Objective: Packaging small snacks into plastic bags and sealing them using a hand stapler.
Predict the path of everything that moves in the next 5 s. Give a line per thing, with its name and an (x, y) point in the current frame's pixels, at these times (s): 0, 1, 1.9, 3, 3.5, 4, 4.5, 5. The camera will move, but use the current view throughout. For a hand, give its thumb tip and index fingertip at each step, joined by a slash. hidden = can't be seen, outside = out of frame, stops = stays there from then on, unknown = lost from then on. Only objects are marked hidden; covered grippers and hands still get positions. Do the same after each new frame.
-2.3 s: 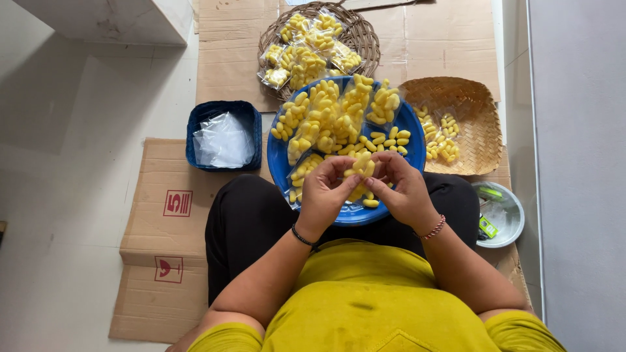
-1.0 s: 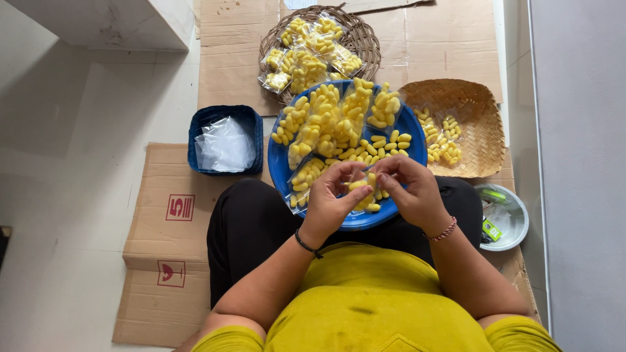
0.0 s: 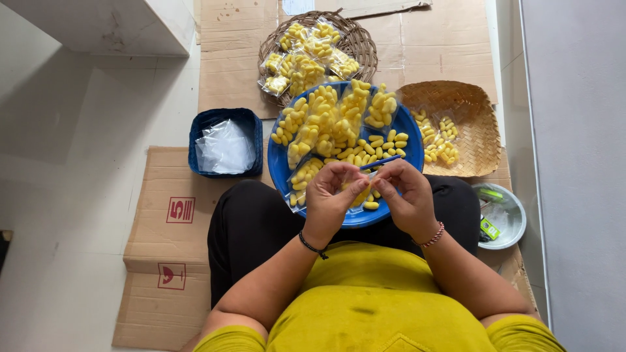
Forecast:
small clear bag of yellow snacks: (359, 191) (358, 197) (330, 176) (360, 185) (361, 181) (364, 188) stops
blue hand stapler: (381, 166) (381, 166) (372, 178) (395, 185) (391, 190) stops
left hand: (371, 183)/(360, 169) (378, 202)/(372, 183) (350, 172)/(345, 160) (371, 182)/(368, 173) (375, 197)/(376, 158) (383, 204)/(382, 176) stops
right hand: (378, 180)/(376, 180) (374, 190)/(374, 187) (375, 197)/(367, 163) (392, 197)/(403, 169) (396, 196)/(401, 172) (385, 200)/(398, 181) (387, 192)/(397, 180) (390, 186)/(398, 179)

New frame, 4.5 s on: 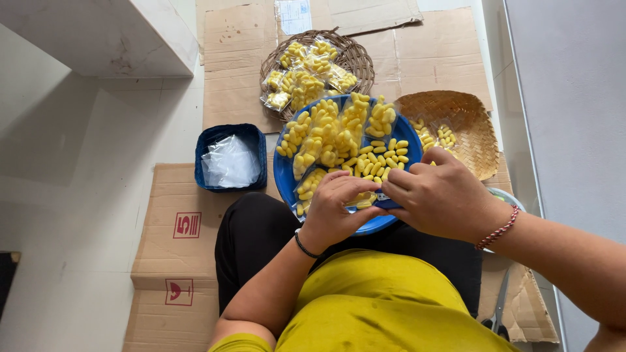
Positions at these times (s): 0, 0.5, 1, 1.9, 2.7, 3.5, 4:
blue hand stapler: (388, 200) (389, 200) (392, 197) (406, 194) (397, 197) (394, 200) (393, 201)
left hand: (384, 211)/(381, 186) (385, 210)/(381, 187) (386, 209)/(382, 183) (373, 186)/(372, 181) (377, 194)/(376, 188) (386, 213)/(382, 183) (370, 206)/(377, 178)
right hand: (386, 199)/(394, 187) (387, 193)/(395, 186) (389, 201)/(397, 183) (397, 209)/(405, 175) (393, 213)/(402, 180) (386, 203)/(396, 184) (390, 202)/(397, 184)

